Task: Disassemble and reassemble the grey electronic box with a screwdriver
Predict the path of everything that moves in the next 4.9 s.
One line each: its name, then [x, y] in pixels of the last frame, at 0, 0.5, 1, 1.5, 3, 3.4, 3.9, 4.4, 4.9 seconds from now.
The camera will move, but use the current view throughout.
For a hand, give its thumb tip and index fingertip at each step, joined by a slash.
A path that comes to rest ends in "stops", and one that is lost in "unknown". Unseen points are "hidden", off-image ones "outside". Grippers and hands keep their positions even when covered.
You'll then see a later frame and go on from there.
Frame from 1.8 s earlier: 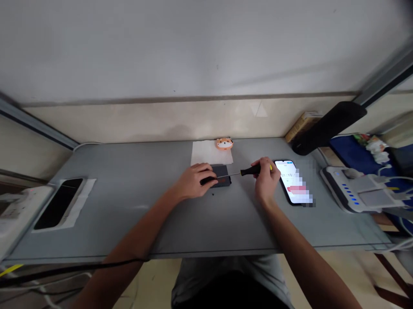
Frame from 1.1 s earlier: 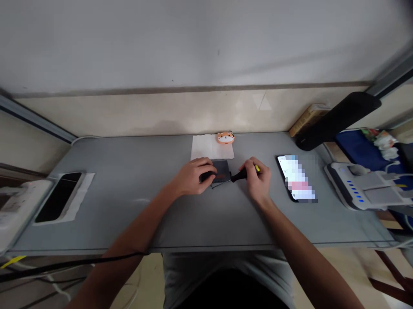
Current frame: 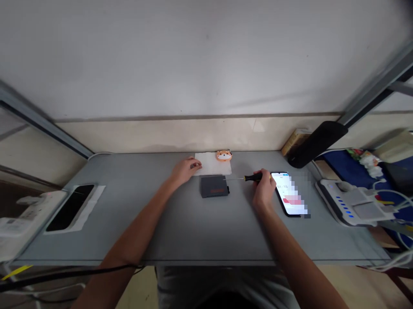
black and yellow screwdriver: [254, 177] [255, 178] [249, 180] [242, 183] [248, 183] [251, 182] [252, 179] [252, 180] [251, 186]
grey box lid: [214, 185] [215, 186] [211, 196] [207, 198] [207, 200] [206, 200] [204, 195] [205, 196] [210, 194]
grey box base: [214, 188] [215, 188] [211, 198] [206, 201] [206, 203] [205, 201] [204, 198] [204, 199] [210, 196]
left hand: [203, 164]/[201, 167] [206, 180]/[205, 177] [203, 184]/[214, 179] [203, 182]/[215, 186] [218, 196]/[217, 197] [213, 187]/[215, 190] [200, 166]/[202, 167] [205, 189]/[210, 181] [206, 195]/[205, 186]
right hand: [262, 168]/[256, 174] [262, 169]/[256, 175] [256, 170]/[250, 178] [247, 173]/[240, 182] [255, 172]/[249, 181] [258, 170]/[251, 180] [259, 170]/[252, 176] [259, 170]/[253, 177] [258, 172]/[251, 184]

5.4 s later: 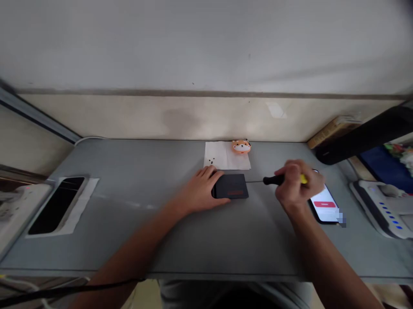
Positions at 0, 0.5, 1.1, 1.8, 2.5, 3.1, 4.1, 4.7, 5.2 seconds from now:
black and yellow screwdriver: [275, 180] [253, 190] [269, 178] [275, 179] [257, 193] [268, 189] [270, 183] [269, 179] [244, 183]
grey box lid: [231, 186] [241, 186] [256, 185] [259, 185] [252, 185] [274, 183] stops
grey box base: [229, 189] [221, 190] [225, 188] [224, 187] [224, 187] [228, 188] [221, 198] [224, 193] [224, 193]
green circuit board: hidden [223, 189] [232, 186] [231, 186] [229, 186] [234, 187] [227, 200] [229, 192] [228, 191]
left hand: [228, 202]/[225, 178] [226, 210]/[229, 176] [224, 201]/[230, 178] [218, 192]/[225, 176] [211, 177]/[217, 175] [230, 199]/[236, 182] [224, 209]/[237, 192] [219, 177]/[223, 172] [211, 180]/[216, 182]
right hand: [287, 165]/[273, 181] [253, 179]/[252, 194] [280, 162]/[272, 178] [281, 162]/[280, 180] [259, 179]/[264, 197] [269, 171]/[274, 189] [282, 163]/[277, 181] [285, 165]/[271, 179] [250, 172]/[247, 185]

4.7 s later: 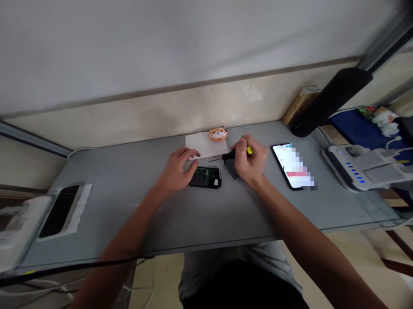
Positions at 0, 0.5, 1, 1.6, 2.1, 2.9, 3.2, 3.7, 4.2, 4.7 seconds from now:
black and yellow screwdriver: [231, 155] [212, 163] [193, 149] [200, 147] [201, 145] [204, 142] [202, 144] [203, 144] [206, 144] [207, 143]
left hand: [197, 164]/[201, 160] [192, 169]/[198, 170] stops
right hand: [240, 140]/[234, 156] [214, 153]/[216, 166] [184, 140]/[192, 141] [206, 125]/[204, 139] [213, 121]/[203, 145] [216, 117]/[204, 144] [215, 119]/[202, 146] [212, 118]/[204, 146] [220, 116]/[206, 145] [220, 116]/[208, 144]

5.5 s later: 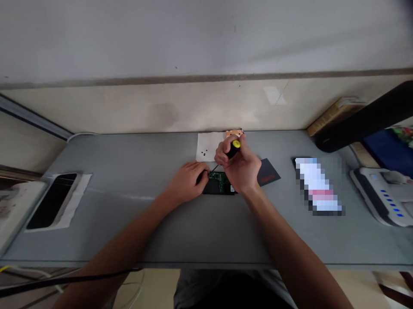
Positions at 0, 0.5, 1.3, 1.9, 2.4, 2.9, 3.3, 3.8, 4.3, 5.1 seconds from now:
black and yellow screwdriver: [232, 151] [230, 152] [229, 153] [241, 148] [282, 137] [295, 137] [301, 136] [267, 144] [255, 156] [249, 199]
green circuit board: [222, 181] [221, 181] [222, 182] [223, 182] [222, 180] [224, 181] [226, 178] [232, 220] [231, 214] [234, 219]
left hand: [204, 173]/[209, 175] [204, 173]/[209, 175] [204, 173]/[208, 175] [209, 172]/[210, 175] [219, 152]/[220, 156] [231, 191]/[235, 169] [235, 188]/[236, 168] [240, 237]/[244, 212] [203, 173]/[208, 173] [231, 222]/[233, 204]
right hand: [255, 120]/[231, 152] [251, 122]/[229, 154] [247, 123]/[229, 155] [262, 119]/[243, 150] [306, 116]/[289, 137] [328, 112]/[302, 135] [330, 111]/[310, 134] [279, 114]/[271, 143] [253, 129]/[262, 155] [237, 199]/[256, 207]

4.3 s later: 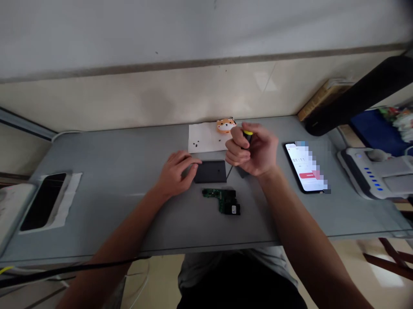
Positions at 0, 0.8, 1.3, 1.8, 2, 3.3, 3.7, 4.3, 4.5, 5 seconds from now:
black and yellow screwdriver: [244, 142] [238, 183] [239, 183] [249, 176] [257, 166] [260, 147] [249, 151] [241, 149] stops
grey box lid: [244, 170] [244, 170] [244, 170] [244, 170] [245, 169] [247, 164] [242, 165] [235, 162] stops
left hand: [195, 163]/[201, 164] [226, 209]/[227, 192] [224, 206]/[225, 192] unknown
right hand: [240, 114]/[250, 141] [225, 183]/[245, 190] [225, 185]/[247, 191] [241, 171]/[257, 184] [254, 155]/[265, 173] [243, 148]/[242, 149] [238, 156]/[239, 155] [230, 153]/[233, 153] stops

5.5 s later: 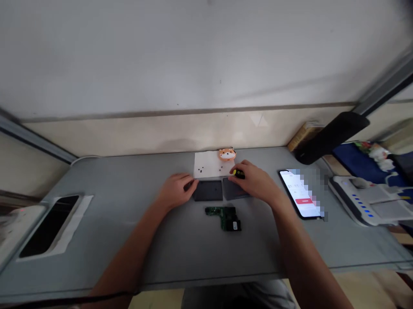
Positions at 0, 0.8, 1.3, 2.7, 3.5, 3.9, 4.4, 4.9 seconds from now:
black and yellow screwdriver: [239, 173] [238, 184] [238, 182] [238, 180] [237, 181] [239, 180] [239, 179] [255, 178]
left hand: [196, 180]/[192, 189] [198, 183]/[187, 195] stops
right hand: [232, 177]/[231, 176] [231, 185]/[226, 181] [230, 184]/[226, 181] [232, 178]/[228, 178] [232, 178]/[228, 179] [235, 177]/[231, 178] [235, 177]/[231, 177] [244, 173]/[239, 174]

